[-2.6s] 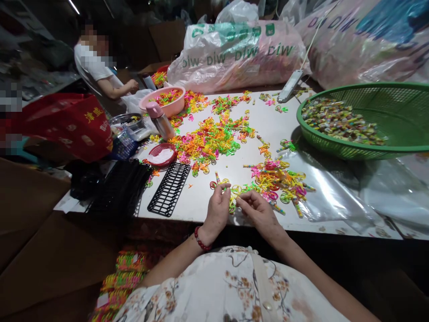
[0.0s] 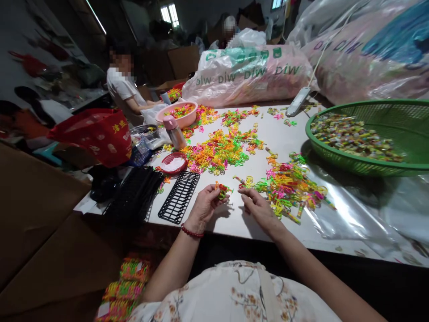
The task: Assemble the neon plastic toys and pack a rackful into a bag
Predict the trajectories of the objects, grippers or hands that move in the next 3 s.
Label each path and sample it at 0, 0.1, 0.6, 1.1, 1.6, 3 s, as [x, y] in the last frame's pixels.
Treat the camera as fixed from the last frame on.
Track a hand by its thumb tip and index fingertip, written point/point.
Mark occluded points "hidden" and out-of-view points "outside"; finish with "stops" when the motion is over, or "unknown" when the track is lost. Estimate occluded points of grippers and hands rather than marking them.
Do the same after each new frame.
bunch of orange and green plastic toy parts: [223, 191] [226, 194] [231, 202] [234, 207] [238, 204] [240, 213]
left hand: [223, 189]/[220, 190] [227, 192]/[225, 191] [233, 198]/[228, 198] [236, 202]/[230, 205] [236, 204]/[232, 201] [241, 209]/[241, 206]
right hand: [241, 195]/[238, 192] [235, 200]/[234, 191] [237, 205]/[236, 210] [241, 205]/[242, 211] [246, 212]/[241, 207] [250, 219]/[243, 213]

